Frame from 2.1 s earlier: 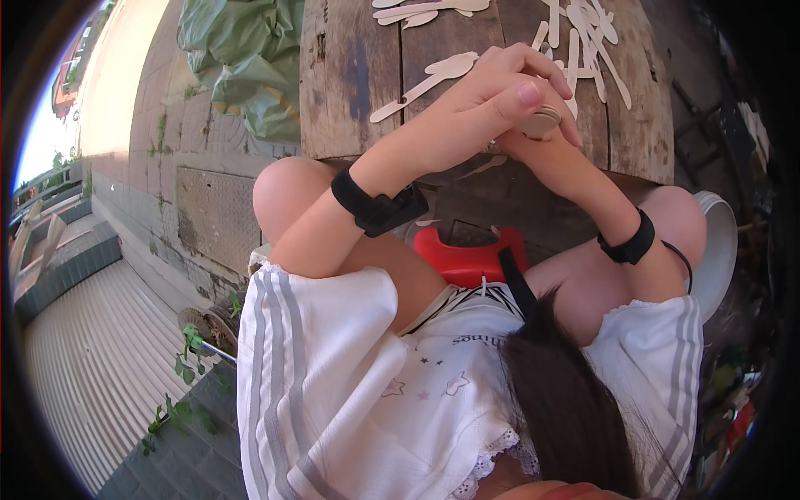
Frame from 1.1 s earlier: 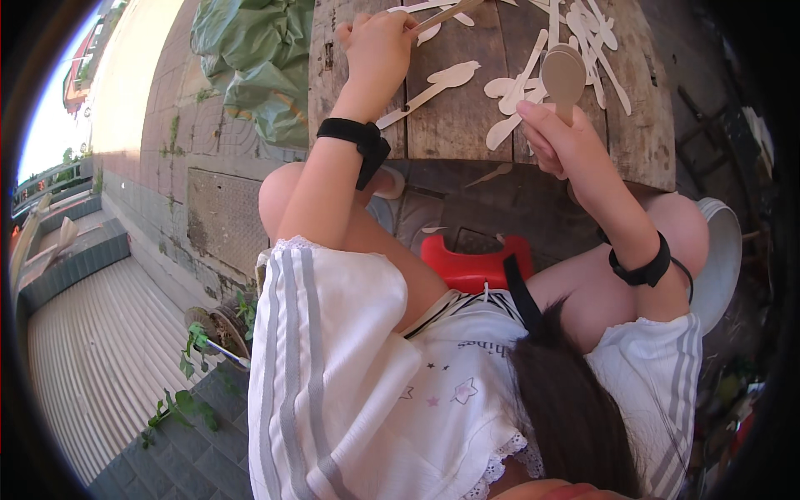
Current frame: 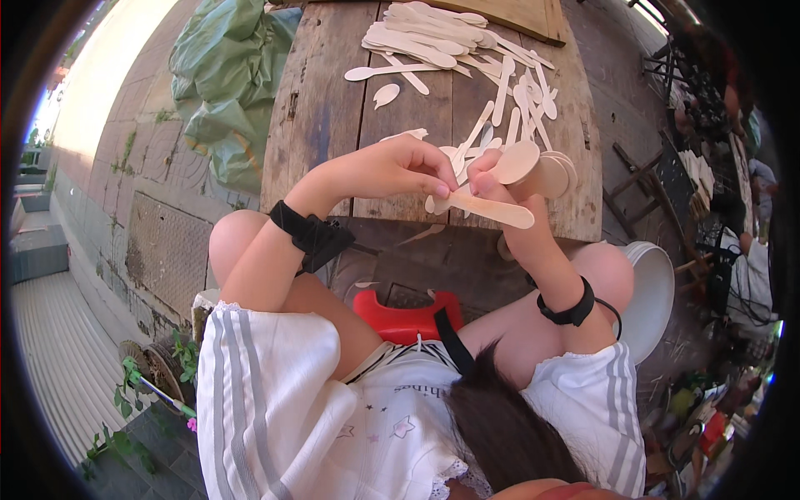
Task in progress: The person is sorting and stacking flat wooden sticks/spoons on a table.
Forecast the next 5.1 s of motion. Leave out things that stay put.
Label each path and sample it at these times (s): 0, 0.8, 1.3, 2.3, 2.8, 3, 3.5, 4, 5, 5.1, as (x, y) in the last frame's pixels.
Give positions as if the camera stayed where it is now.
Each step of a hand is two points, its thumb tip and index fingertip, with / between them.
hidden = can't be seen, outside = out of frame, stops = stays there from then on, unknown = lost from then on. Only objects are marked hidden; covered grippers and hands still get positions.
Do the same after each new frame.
bundle of wooden spoons: (535, 177) (512, 197) (500, 201) (473, 225) (467, 253) (472, 243) (516, 172) (501, 171) (473, 194) (473, 187)
flat wooden spoon: (482, 207) (473, 208) (414, 76) (382, 119) (395, 134) (420, 126) (492, 125) (471, 182) (467, 195) (465, 187)
left hand: (447, 196)/(445, 196) (448, 198)/(448, 199) (410, 116)/(456, 150) (447, 217)/(440, 209) (444, 249)/(445, 234) (452, 241)/(458, 221) (424, 145)/(452, 105) (428, 159)/(442, 120) (447, 169)/(443, 146) (447, 164)/(444, 140)
right hand: (479, 174)/(475, 184) (474, 189)/(469, 199) (465, 195)/(466, 206) (430, 232)/(428, 229) (433, 246)/(436, 236) (433, 234)/(439, 229) (488, 158)/(503, 195) (492, 158)/(455, 188) (449, 207)/(435, 236) (449, 197)/(435, 226)

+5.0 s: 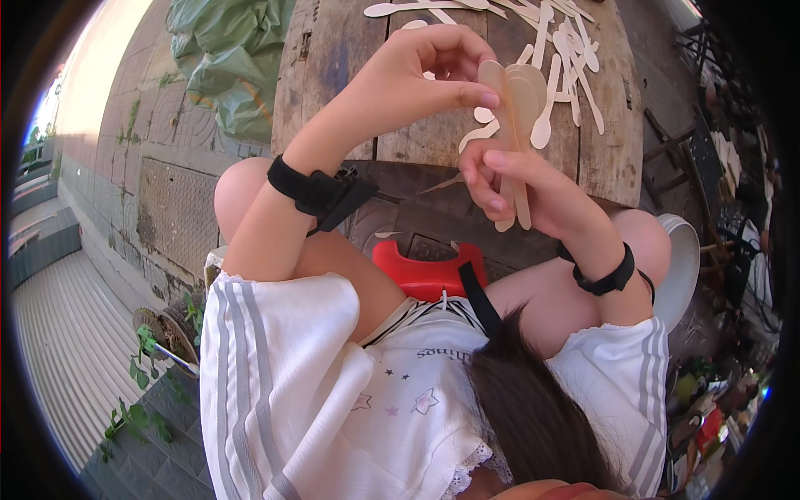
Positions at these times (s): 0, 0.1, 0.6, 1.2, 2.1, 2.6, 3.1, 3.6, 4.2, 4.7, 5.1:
bundle of wooden spoons: (520, 137) (519, 131) (511, 126) (541, 114) (526, 114) (512, 129) (517, 125) (525, 101) (607, 80) (614, 59) (633, 51)
flat wooden spoon: (508, 140) (506, 131) (451, 46) (451, 46) hidden hidden hidden hidden hidden hidden hidden
flat wooden spoon: (412, 6) (412, 6) (412, 6) (419, 11) (469, 94) (482, 106) (490, 100) hidden hidden hidden hidden
flat wooden spoon: (437, 11) (437, 11) (437, 11) (437, 11) (437, 11) (437, 11) (455, 68) (512, 66) hidden hidden hidden
flat wooden spoon: hidden hidden hidden hidden hidden hidden hidden hidden outside outside (566, 44)
left hand: (489, 107)/(484, 81) (489, 101)/(486, 75) (405, 15)/outside (382, 37)/(375, 20) (432, 62)/(434, 43) (444, 51)/(449, 29) (437, 61)/(447, 51) (493, 110)/(510, 112) (420, 1)/outside outside (572, 53)/(555, 43)
right hand: (493, 151)/(473, 183) (491, 139)/(473, 172) (479, 161)/(479, 157) (503, 151)/(507, 147) (506, 120)/(470, 128) (483, 145)/(503, 178) (491, 137)/(510, 171) (519, 92)/(495, 124) (600, 75)/(583, 63) (601, 56)/(592, 48) (608, 45)/(593, 43)

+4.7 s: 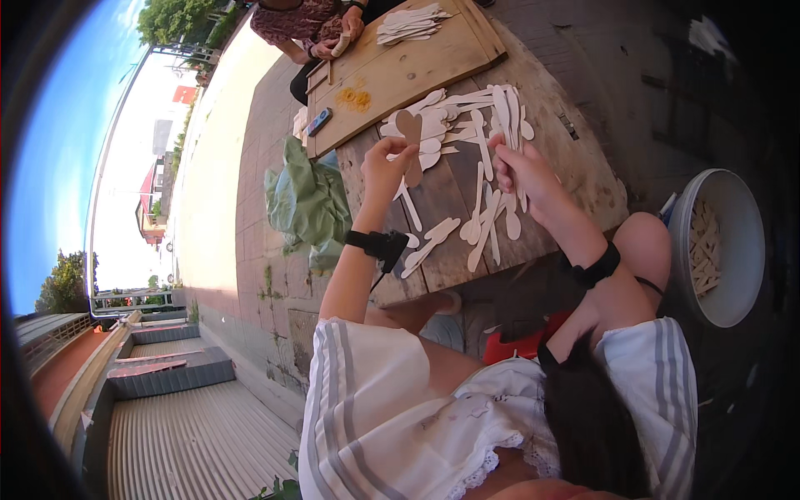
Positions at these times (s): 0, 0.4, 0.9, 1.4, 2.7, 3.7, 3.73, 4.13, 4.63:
bundle of wooden spoons: (511, 137) (505, 129) (516, 141) (481, 169) (479, 182) (481, 165) (484, 164) (508, 173) (496, 182)
flat wooden spoon: (410, 144) (470, 169) (477, 174) (460, 218) hidden hidden hidden hidden hidden
flat wooden spoon: (410, 206) (410, 206) (410, 206) (410, 206) (399, 196) (492, 187) (496, 185) hidden hidden
flat wooden spoon: hidden (409, 176) (409, 176) (409, 176) (409, 176) (409, 176) (409, 175) (428, 177) hidden
left hand: (413, 149)/(407, 147) (476, 173)/(466, 173) (459, 201)/(464, 198) (452, 232)/(449, 231) (427, 206)/(421, 197) (450, 190)/(431, 174) (439, 186)/(420, 171) (424, 189)/(418, 188) (510, 222)/(500, 214)
right hand: (500, 148)/(493, 147) (481, 152)/(482, 152) (500, 147)/(495, 148) (474, 188)/(476, 184) (474, 189)/(476, 198) (481, 176)/(489, 185) (484, 173)/(491, 184) (490, 163)/(492, 177) (472, 192)/(478, 189)

